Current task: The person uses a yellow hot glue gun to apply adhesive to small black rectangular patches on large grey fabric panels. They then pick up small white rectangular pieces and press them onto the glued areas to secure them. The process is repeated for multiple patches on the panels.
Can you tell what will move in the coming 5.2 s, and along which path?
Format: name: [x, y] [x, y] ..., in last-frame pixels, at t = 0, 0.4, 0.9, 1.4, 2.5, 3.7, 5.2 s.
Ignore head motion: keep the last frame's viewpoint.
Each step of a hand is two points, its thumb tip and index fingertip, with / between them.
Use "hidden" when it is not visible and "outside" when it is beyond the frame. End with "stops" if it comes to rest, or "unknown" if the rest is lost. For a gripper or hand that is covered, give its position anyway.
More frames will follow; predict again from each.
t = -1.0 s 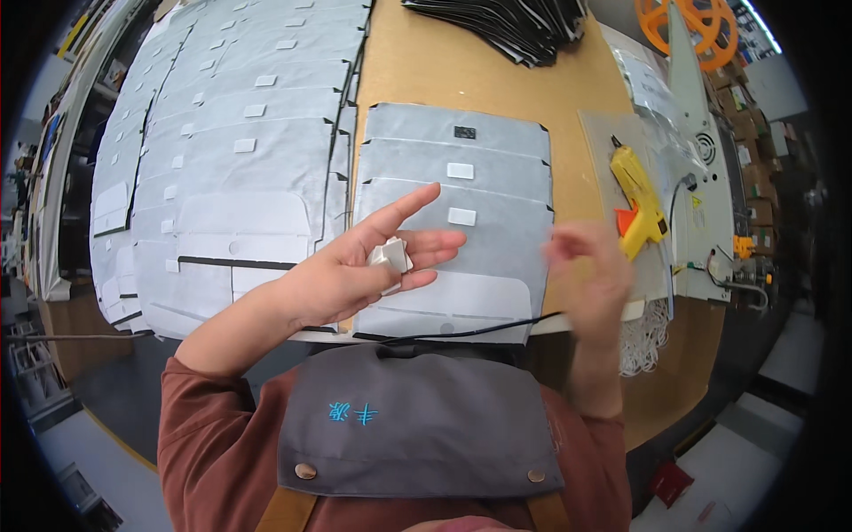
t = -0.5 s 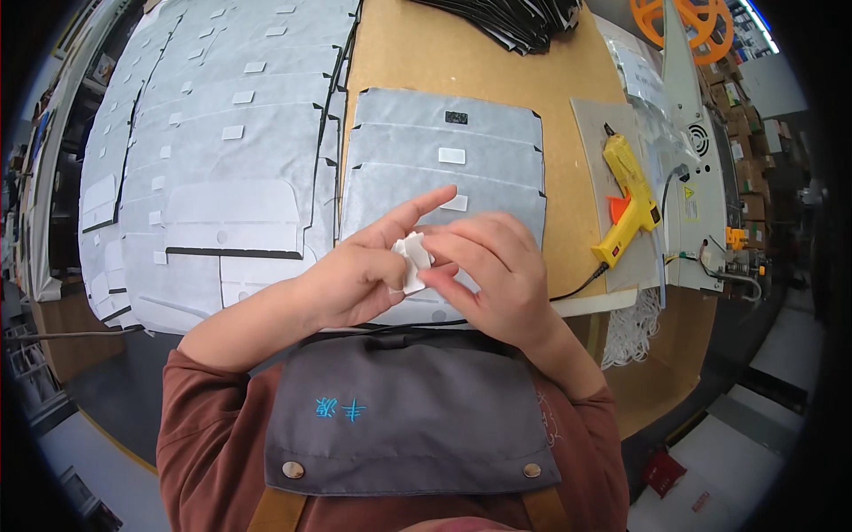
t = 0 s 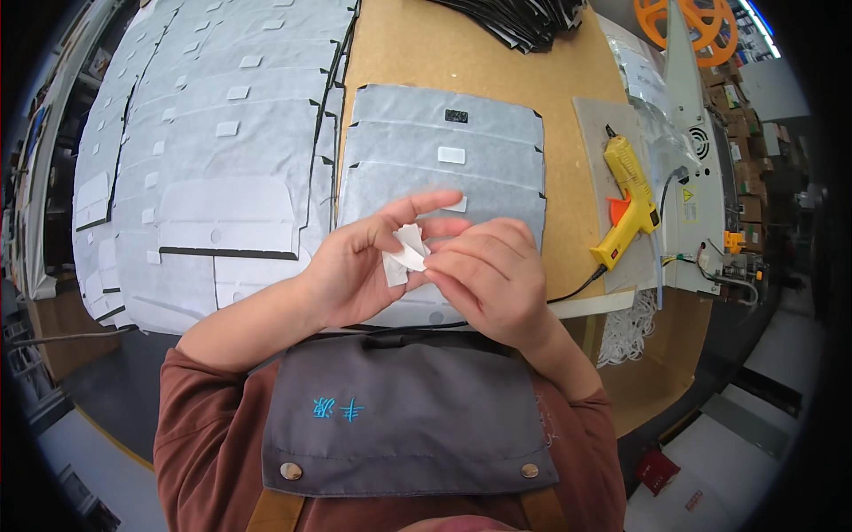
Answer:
bunch of small white pieces: [403, 254] [383, 233] [386, 240] [396, 192] hidden hidden hidden
small white rectangular piece: [411, 259] [436, 223] [439, 241] [459, 127] [459, 118] [459, 120] hidden
left hand: [399, 244]/[453, 199] [419, 230]/[419, 221] [431, 249]/[430, 242] [412, 191]/[410, 189] [429, 137]/[452, 115] [439, 150]/[454, 123] [304, 178]/[336, 162]
right hand: [441, 271]/[443, 260] [456, 242]/[464, 234] [449, 248]/[447, 245] [474, 124]/[474, 133] [484, 131]/[492, 121] [471, 154]/[473, 121] [383, 125]/[379, 89]

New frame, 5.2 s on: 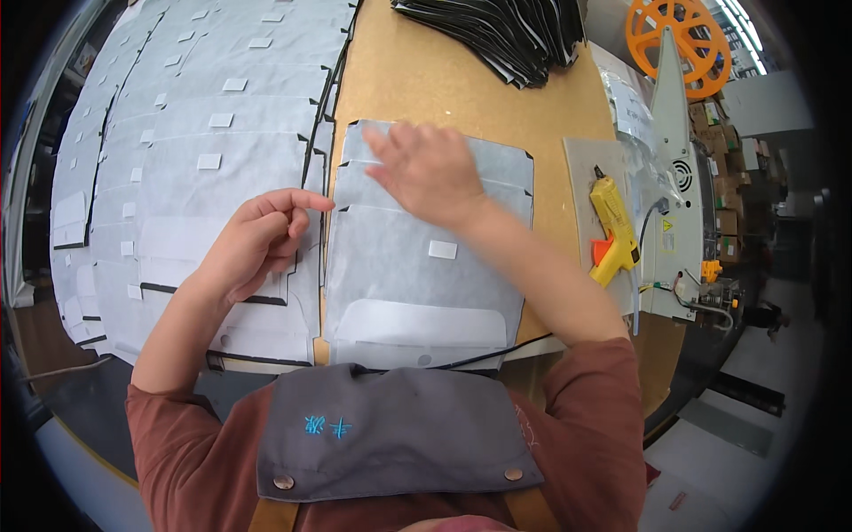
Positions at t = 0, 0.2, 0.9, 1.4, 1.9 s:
stack of grey fabric panels: [433, 245] [433, 245] [423, 250] [378, 253] [77, 266]
left hand: [290, 223]/[323, 206] [287, 227]/[309, 222] [316, 236]/[309, 209] [317, 227]/[297, 230] [46, 270]/[50, 265]
right hand: [371, 165]/[369, 128] [378, 179]/[380, 135] [448, 160]/[456, 147] [485, 124]/[494, 89] [492, 193]/[495, 175]

